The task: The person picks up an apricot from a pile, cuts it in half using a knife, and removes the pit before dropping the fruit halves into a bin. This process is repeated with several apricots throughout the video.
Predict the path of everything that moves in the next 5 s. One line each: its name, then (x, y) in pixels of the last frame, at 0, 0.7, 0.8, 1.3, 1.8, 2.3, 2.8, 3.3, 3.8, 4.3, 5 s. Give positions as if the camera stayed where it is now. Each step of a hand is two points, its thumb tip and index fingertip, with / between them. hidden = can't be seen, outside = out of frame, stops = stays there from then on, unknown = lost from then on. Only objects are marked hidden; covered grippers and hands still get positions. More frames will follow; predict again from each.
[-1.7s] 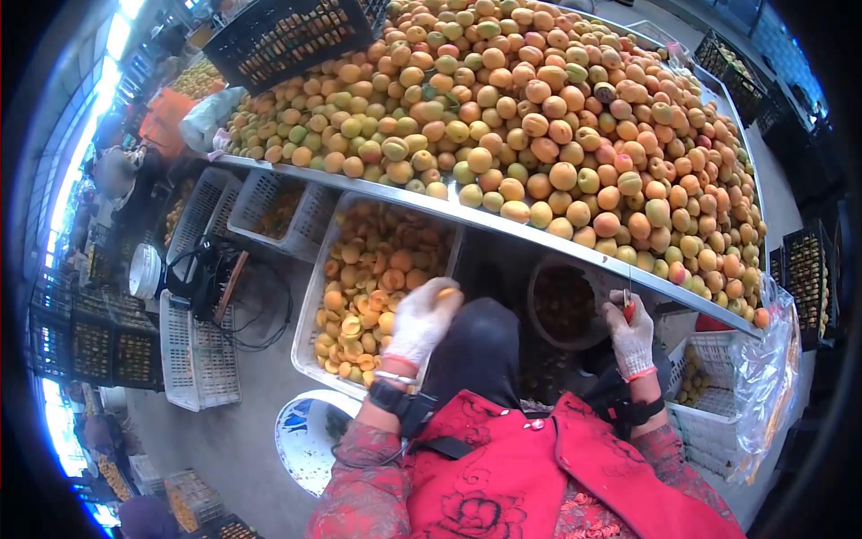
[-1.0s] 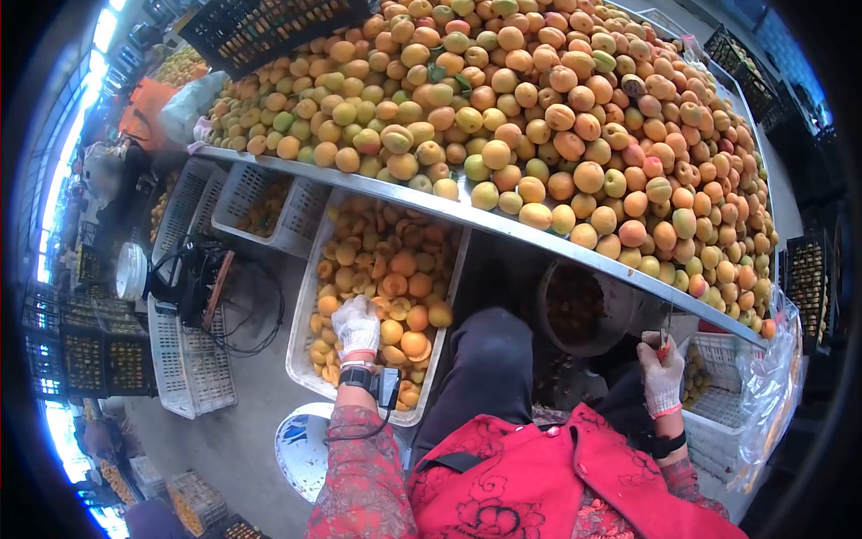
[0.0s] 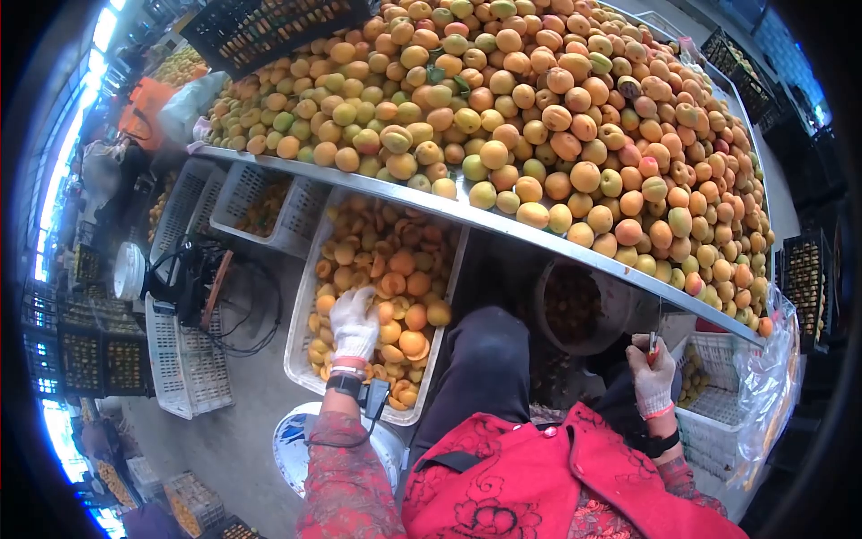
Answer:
red-handled paring knife: (653, 344) (647, 344) (646, 345) (644, 345) (644, 354) (650, 345) (683, 348) (714, 345) (694, 330) (650, 368) (640, 376)
yellow-orange apricot: hidden hidden hidden hidden hidden hidden hidden (566, 116) (590, 174) (620, 367) (628, 391)
left hand: (371, 307)/(372, 294) (371, 291)/(366, 285) (364, 298)/(361, 289) (372, 311)/(364, 309) (372, 314)/(367, 320) (375, 308)/(369, 308) (569, 256)/(567, 249) (580, 134)/(558, 98) (581, 161)/(595, 159) (603, 342)/(629, 348) (630, 377)/(632, 369)
right hand: (631, 350)/(637, 342) (626, 351)/(631, 344) (627, 351)/(631, 342) (623, 351)/(629, 342) (622, 355)/(630, 347) (632, 368)/(630, 366) (671, 363)/(667, 364) (715, 367)/(679, 360) (697, 348)/(663, 357) (644, 403)/(643, 394) (627, 406)/(630, 405)

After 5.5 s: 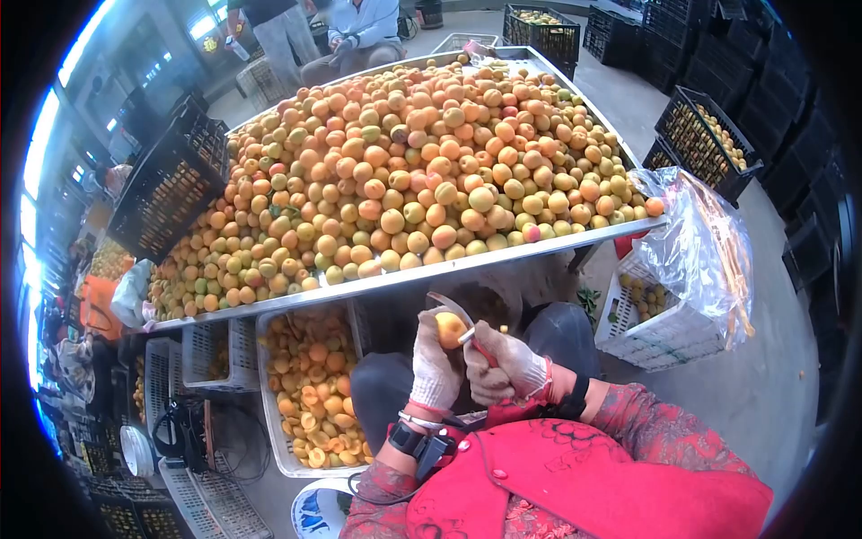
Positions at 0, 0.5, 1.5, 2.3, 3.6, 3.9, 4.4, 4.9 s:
red-handled paring knife: (462, 319) (471, 332) (477, 333) (476, 334) (475, 330) (481, 338) (481, 352) (479, 342)
yellow-orange apricot: (448, 330) (451, 326) (463, 319) (463, 320) (466, 323) (467, 327) stops
left hand: (416, 314)/(451, 312) (411, 319)/(456, 304) (455, 313)/(468, 297) (448, 315)/(472, 298) (454, 311)/(476, 312) (467, 318)/(473, 316) (466, 328)/(479, 319) (478, 335)/(470, 310)
right hand: (480, 326)/(485, 368) (479, 361)/(486, 363) (471, 353)/(480, 348) (473, 358)/(479, 348) (477, 352)/(473, 338) (485, 349)/(480, 366) (487, 356)/(492, 381) (481, 363)/(485, 345)

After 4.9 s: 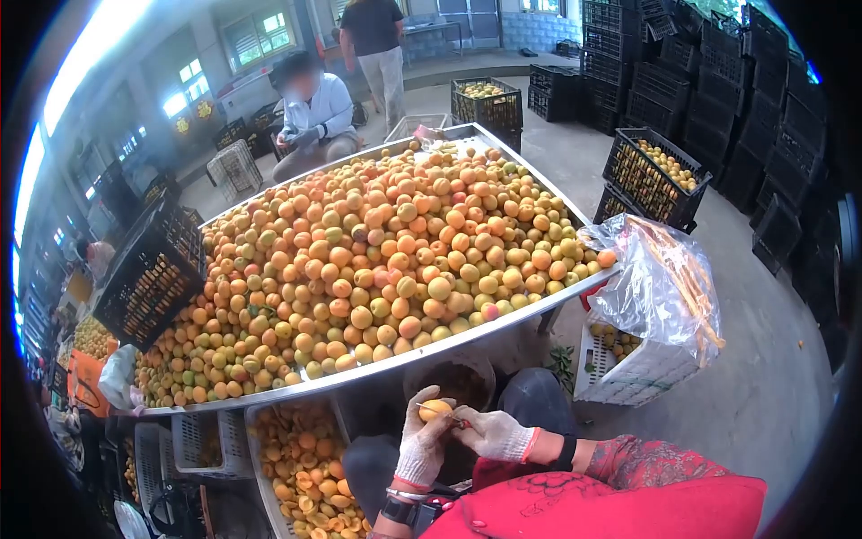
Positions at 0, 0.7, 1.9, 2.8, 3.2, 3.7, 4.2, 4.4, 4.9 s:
red-handled paring knife: (450, 418) (442, 414) (425, 387) (411, 402) (413, 450) (427, 430) (480, 370) (456, 388) (473, 334)
yellow-orange apricot: (435, 411) (429, 409) hidden hidden hidden (430, 417) (428, 410) (419, 421) (430, 429)
left hand: (445, 412)/(436, 391) (431, 406)/(433, 391) (461, 418)/(449, 395) (417, 400)/(444, 386) (434, 417)/(463, 404) (411, 404)/(438, 400) (377, 411)/(414, 395) (373, 413)/(410, 394) (413, 416)/(427, 403)
right hand: (454, 435)/(456, 419) (443, 430)/(437, 425) (430, 395)/(441, 382) (426, 404)/(436, 398) (438, 437)/(444, 430) (432, 433)/(427, 404) (457, 394)/(450, 385) (438, 418)/(437, 406) (434, 358)/(436, 359)

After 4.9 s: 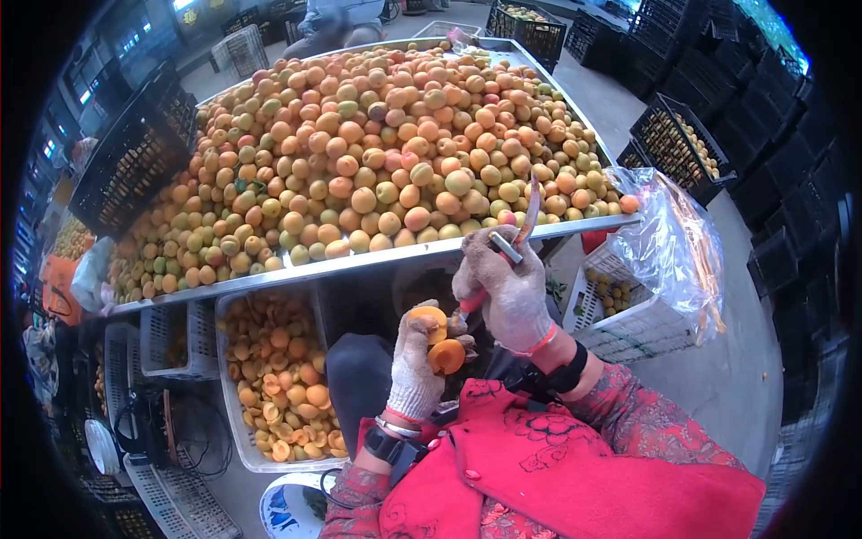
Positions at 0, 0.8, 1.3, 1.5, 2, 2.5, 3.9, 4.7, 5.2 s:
red-handled paring knife: (525, 226) (528, 232) (532, 234) (532, 244) (545, 244) (547, 248) (514, 253) (515, 220) (500, 237)
yellow-orange apricot: (436, 338) (454, 343) (462, 342) (466, 343) (462, 340) (465, 340) (458, 336) hidden hidden
left hand: (419, 320)/(435, 307) (452, 330)/(455, 320) (466, 336)/(467, 318) (473, 338)/(471, 316) (464, 327)/(471, 315) (488, 345)/(468, 315) (462, 324)/(464, 313) (293, 297)/(287, 289) (400, 115)/(396, 104)
right hand: (472, 247)/(472, 250) (489, 249)/(482, 257) (498, 245)/(491, 261) (502, 250)/(502, 266) (506, 259)/(500, 276) (518, 258)/(506, 291) (492, 263)/(487, 270) (509, 236)/(503, 243) (501, 259)/(498, 263)

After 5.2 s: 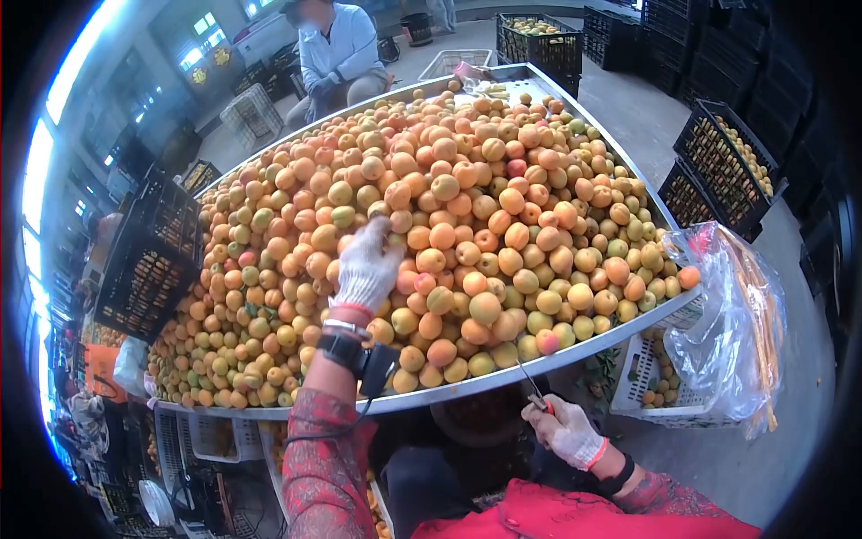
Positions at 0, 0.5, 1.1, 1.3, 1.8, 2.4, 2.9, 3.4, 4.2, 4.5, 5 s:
red-handled paring knife: (533, 389) (531, 387) (470, 430) (466, 470) (474, 508) (484, 509) (486, 514) (485, 506) (471, 491) (472, 492) (483, 489)
orange apricot: hidden (395, 194) (452, 427) (462, 473) (468, 514) (456, 512) (458, 516) (455, 511) (450, 494) (451, 496) (456, 487)
left hand: (396, 243)/(390, 227) (405, 203)/(392, 182) (414, 410)/(457, 408) (430, 467)/(466, 449) (440, 517)/(471, 486) (397, 500)/(467, 495) (395, 505)/(463, 496) (469, 528)/(460, 489) (430, 502)/(459, 468) (420, 504)/(453, 471) (417, 485)/(462, 466)
right hand: (532, 420)/(530, 421) (524, 405)/(520, 407) (478, 461)/(488, 460) (473, 495)/(486, 487) (474, 525)/(491, 515) (491, 532)/(504, 523) (479, 527)/(494, 519) (477, 522)/(489, 514) (468, 512)/(478, 496) (467, 512)/(478, 494) (474, 506)/(485, 491)

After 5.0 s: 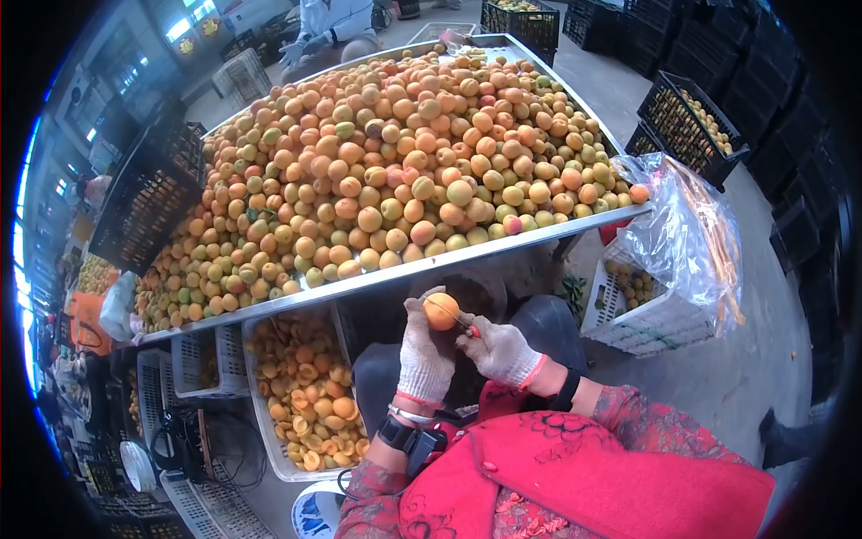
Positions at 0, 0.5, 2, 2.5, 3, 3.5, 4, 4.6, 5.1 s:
red-handled paring knife: (465, 325) (467, 334) (479, 346) (466, 325) (451, 300) (433, 273) (504, 227) (485, 292) (514, 280)
orange apricot: (440, 311) (445, 311) (463, 336) (458, 317) (444, 301) (450, 291) (457, 280) (441, 334) (455, 354)
left hand: (405, 302)/(445, 294) (406, 302)/(452, 292) (474, 341)/(469, 321) (464, 328)/(455, 300) (427, 299)/(443, 285) (432, 291)/(453, 281) (403, 273)/(455, 268) (409, 313)/(438, 302) (445, 334)/(450, 320)
right hand: (458, 343)/(467, 331) (455, 346)/(463, 333) (462, 360)/(466, 333) (459, 355)/(463, 304) (450, 277)/(448, 265) (438, 277)/(448, 284) (477, 234)/(471, 244) (478, 245)/(469, 254) (460, 290)/(462, 276)

